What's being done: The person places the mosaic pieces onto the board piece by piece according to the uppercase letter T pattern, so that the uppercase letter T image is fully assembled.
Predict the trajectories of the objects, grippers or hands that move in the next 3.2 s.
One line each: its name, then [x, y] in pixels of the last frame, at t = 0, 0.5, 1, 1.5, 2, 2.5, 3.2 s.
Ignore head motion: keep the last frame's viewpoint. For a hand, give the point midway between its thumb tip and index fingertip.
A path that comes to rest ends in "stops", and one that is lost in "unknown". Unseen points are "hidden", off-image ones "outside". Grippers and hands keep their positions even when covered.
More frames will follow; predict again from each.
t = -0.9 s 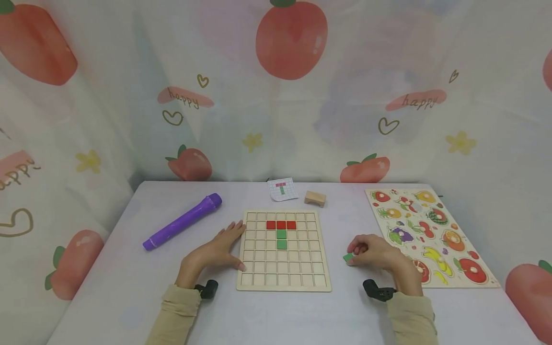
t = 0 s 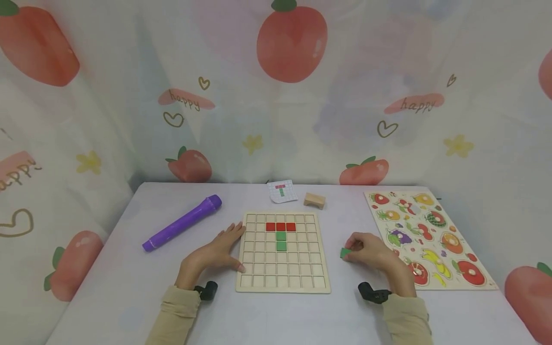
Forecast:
green square mosaic tile: [345, 253] [331, 245] [313, 241] [297, 245] [284, 252] [281, 256] [281, 256]
right hand: [354, 253] [341, 241] [325, 237] [309, 244] [296, 252] [292, 255] [293, 257]

